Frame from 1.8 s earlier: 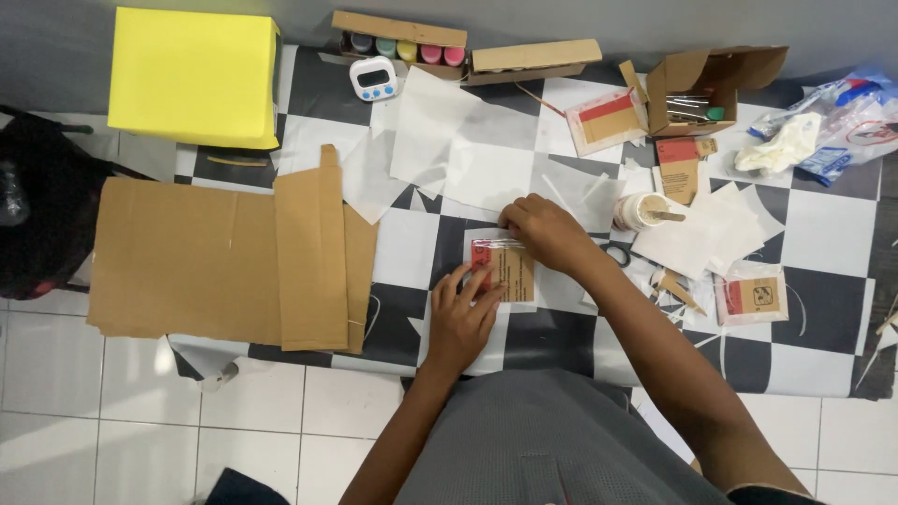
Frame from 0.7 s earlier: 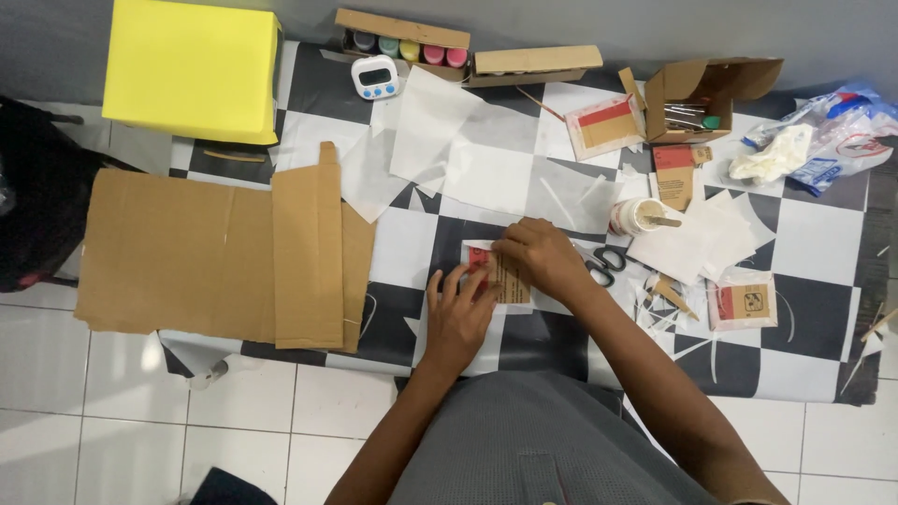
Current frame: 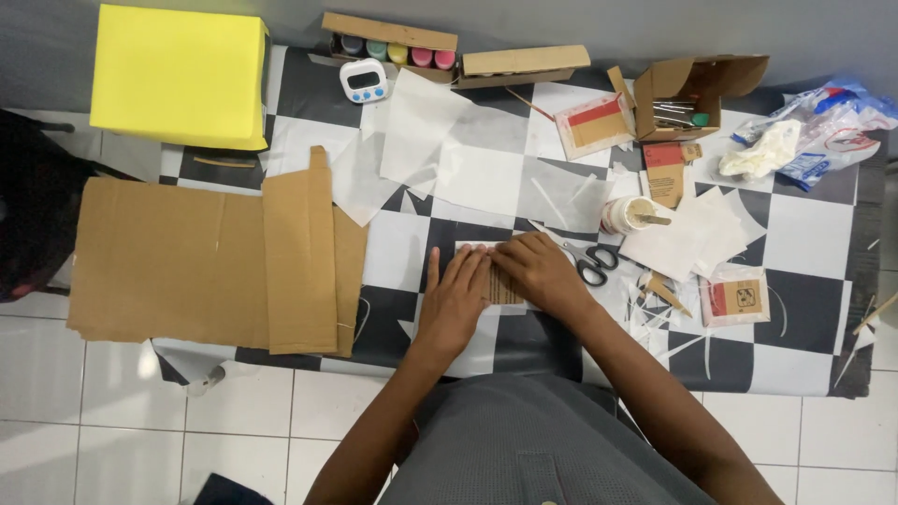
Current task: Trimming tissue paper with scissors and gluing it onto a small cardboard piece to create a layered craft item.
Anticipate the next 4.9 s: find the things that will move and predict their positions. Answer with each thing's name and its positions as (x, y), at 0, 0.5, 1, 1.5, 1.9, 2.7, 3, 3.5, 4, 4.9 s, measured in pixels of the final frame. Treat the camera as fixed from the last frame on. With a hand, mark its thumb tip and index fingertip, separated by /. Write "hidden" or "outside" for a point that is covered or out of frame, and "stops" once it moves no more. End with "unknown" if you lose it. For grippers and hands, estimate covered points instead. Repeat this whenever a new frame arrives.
small red and brown printed cardboard piece with tissue paper edging: (494, 276) (495, 276) (496, 276) (494, 274) (492, 276) (489, 270) (488, 267) (497, 273) (499, 275) (521, 294)
left hand: (484, 300)/(488, 257) (484, 300)/(490, 257) (486, 297)/(491, 252) (484, 299)/(483, 242) (482, 299)/(480, 235) (484, 293)/(479, 242) (489, 264)/(484, 226) (491, 272)/(485, 252) (485, 271)/(481, 261) (489, 281)/(488, 249)
right hand: (501, 263)/(493, 257) (529, 260)/(517, 257) (515, 265)/(499, 253) (517, 265)/(497, 253) (514, 270)/(493, 252) (511, 297)/(508, 287) (516, 287)/(510, 281) (516, 283)/(523, 257) (521, 273)/(530, 272) (522, 269)/(516, 262)

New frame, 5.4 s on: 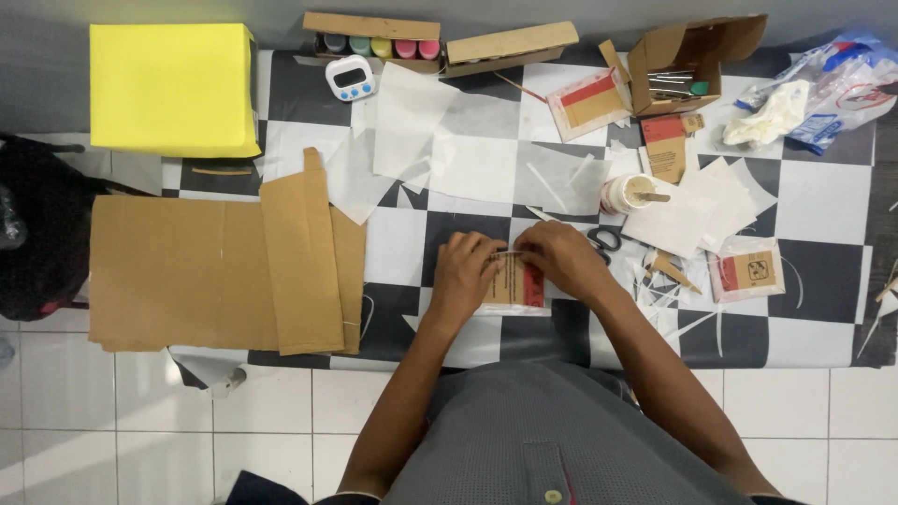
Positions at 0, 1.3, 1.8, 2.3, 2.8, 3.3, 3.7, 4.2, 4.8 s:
left hand: (500, 263)/(504, 245) (498, 255)/(499, 248) (494, 251)/(498, 249) (493, 254)/(497, 252) (488, 265)/(490, 264) (487, 278)/(489, 273) (489, 278)/(499, 273) (488, 275)/(507, 253) (489, 273)/(494, 257)
right hand: (523, 257)/(519, 248) (520, 287)/(520, 264) (521, 288)/(519, 261) (524, 289)/(523, 247) (522, 290)/(520, 257) (521, 291)/(521, 265) (576, 251)/(584, 227) (646, 197)/(651, 193) (662, 189)/(668, 188)

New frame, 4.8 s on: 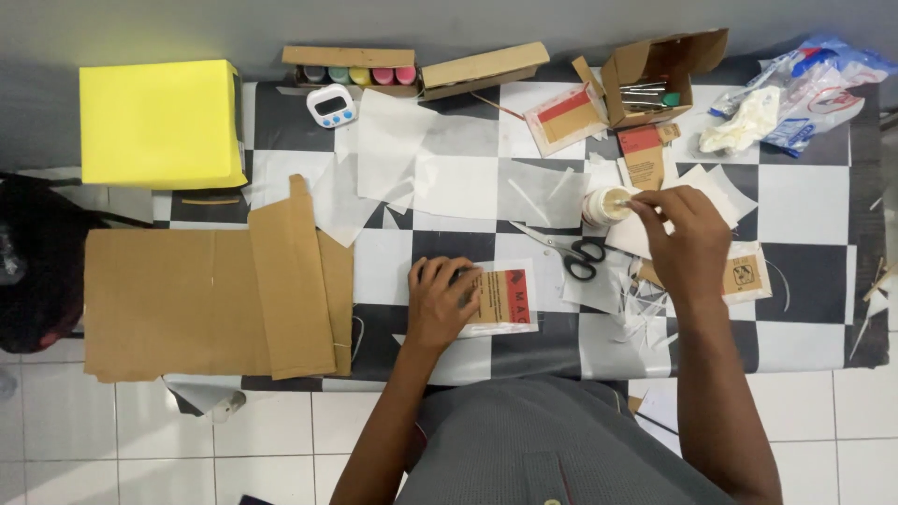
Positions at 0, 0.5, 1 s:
wooden glue applicator stick: (629, 205) (594, 238) (501, 275)
right hand: (634, 197)/(640, 196) (626, 256)/(628, 243) (520, 277)/(518, 272)

